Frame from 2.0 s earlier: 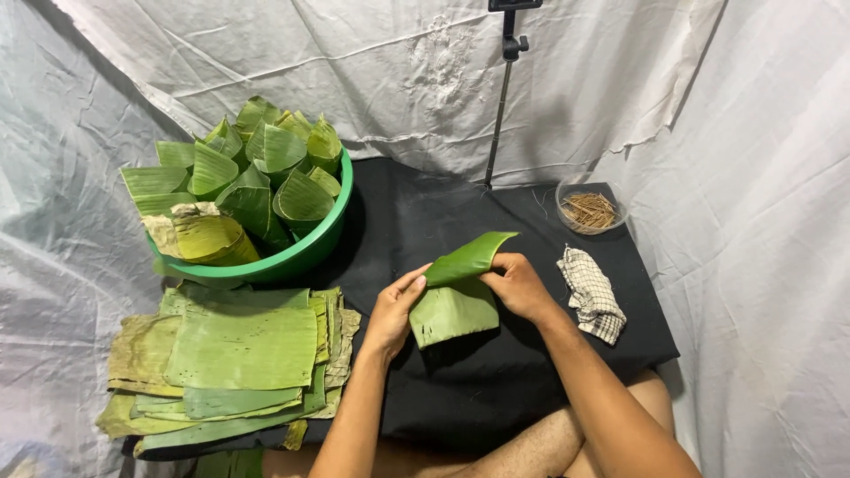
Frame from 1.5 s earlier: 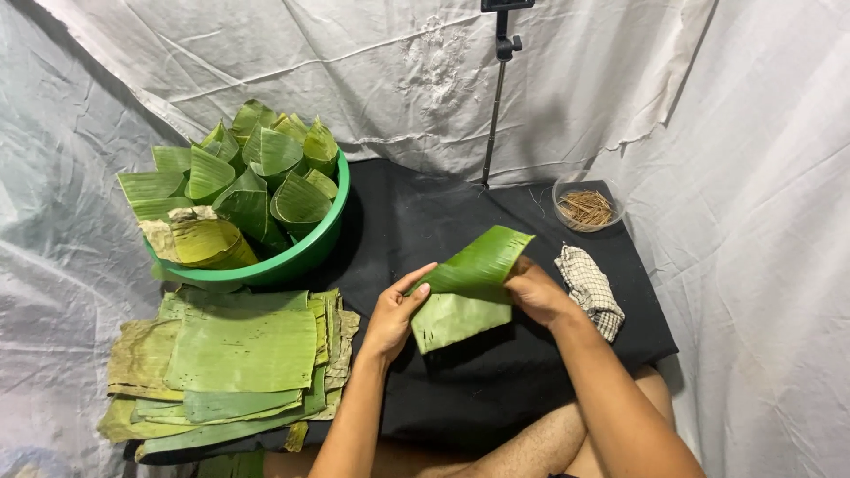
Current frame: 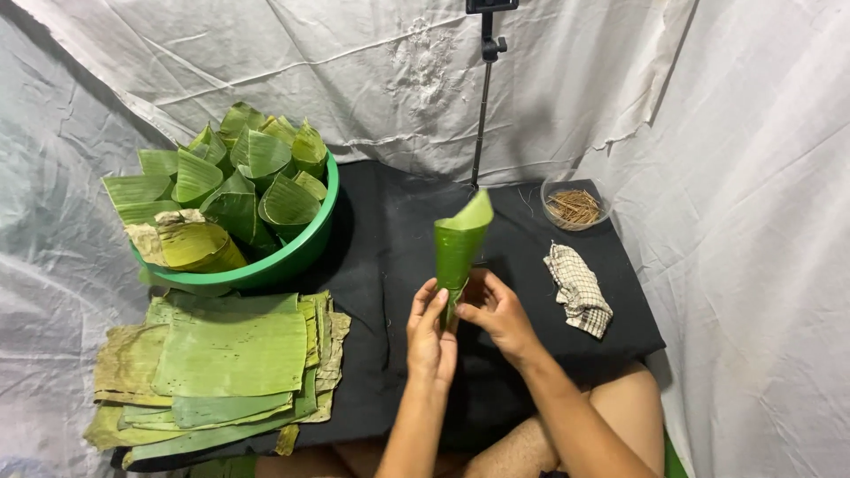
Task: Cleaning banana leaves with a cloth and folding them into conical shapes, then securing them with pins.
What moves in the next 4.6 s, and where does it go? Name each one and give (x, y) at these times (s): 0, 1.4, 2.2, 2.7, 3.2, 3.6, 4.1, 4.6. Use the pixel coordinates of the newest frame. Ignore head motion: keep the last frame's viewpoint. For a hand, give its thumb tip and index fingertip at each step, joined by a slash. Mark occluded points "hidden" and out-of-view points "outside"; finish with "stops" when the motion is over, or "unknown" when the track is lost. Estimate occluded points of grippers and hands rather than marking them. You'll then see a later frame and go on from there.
green banana leaf piece: (457, 252) (445, 291) (447, 291) (479, 274) (474, 282) (463, 294) (462, 295) (449, 290)
thin wooden pin: hidden hidden hidden hidden hidden hidden (500, 238) (509, 260)
left hand: (444, 294)/(435, 281) (470, 309)/(460, 299) (474, 312)/(459, 300) (504, 295)/(488, 283) (497, 305)/(481, 289) (491, 315)/(478, 302) (492, 319)/(480, 306) (481, 313)/(466, 299)
right hand: (451, 312)/(458, 277) (477, 317)/(476, 288) (485, 319)/(485, 292) (514, 300)/(515, 274) (543, 282)/(535, 275) (516, 229)/(514, 234) (507, 239)/(505, 246) (513, 253)/(510, 252)

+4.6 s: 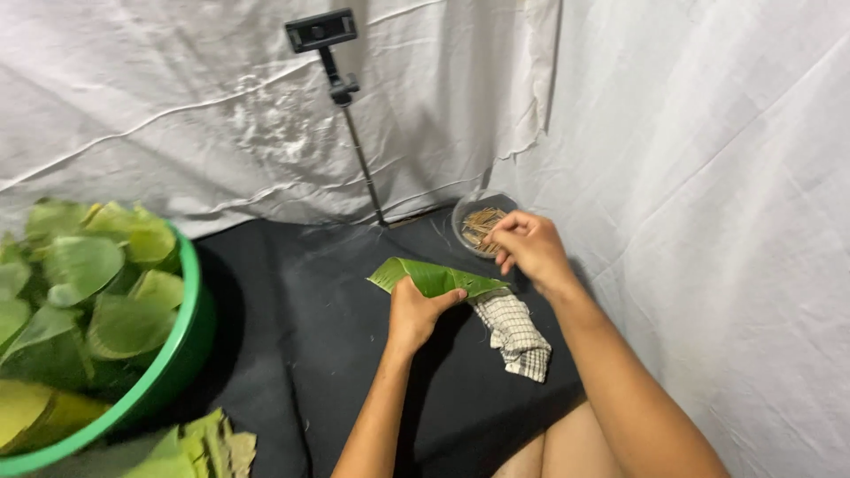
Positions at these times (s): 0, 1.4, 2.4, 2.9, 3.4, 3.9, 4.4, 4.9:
green banana leaf piece: (430, 278) (404, 287) stops
thin wooden pin: (491, 243) (448, 293) (449, 296) (443, 294) hidden hidden hidden hidden
left hand: (464, 300)/(448, 286) (435, 305)/(421, 293) (437, 305)/(423, 295) (435, 305)/(424, 292) (434, 305)/(425, 294) (434, 305)/(424, 295) (433, 305)/(424, 294) (427, 290)/(415, 279)
right hand: (495, 236)/(493, 234) (451, 295)/(450, 291) (454, 296)/(454, 295) (452, 296)/(444, 293) (449, 295)/(446, 294) (450, 295)/(443, 296) (450, 294)/(447, 290) (469, 276)/(464, 268)

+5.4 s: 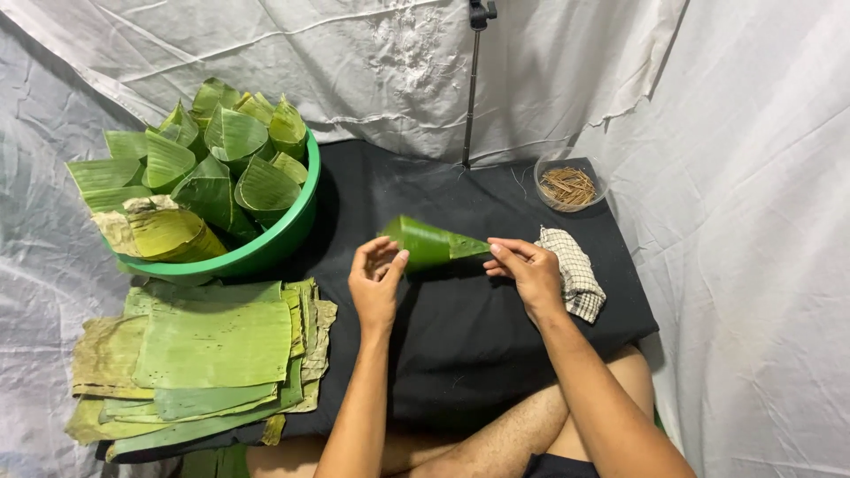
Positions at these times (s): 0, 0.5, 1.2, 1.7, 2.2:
green banana leaf piece: (429, 244) (417, 233) (450, 240) (448, 245) (439, 253)
left hand: (409, 252)/(389, 239) (424, 259)/(381, 230) (426, 259)/(397, 225) (389, 251)/(428, 240) (438, 267)/(424, 239)
right hand: (494, 247)/(493, 241) (477, 268)/(473, 260) (460, 273)/(462, 258) (461, 275)/(458, 263) (461, 279)/(458, 267)

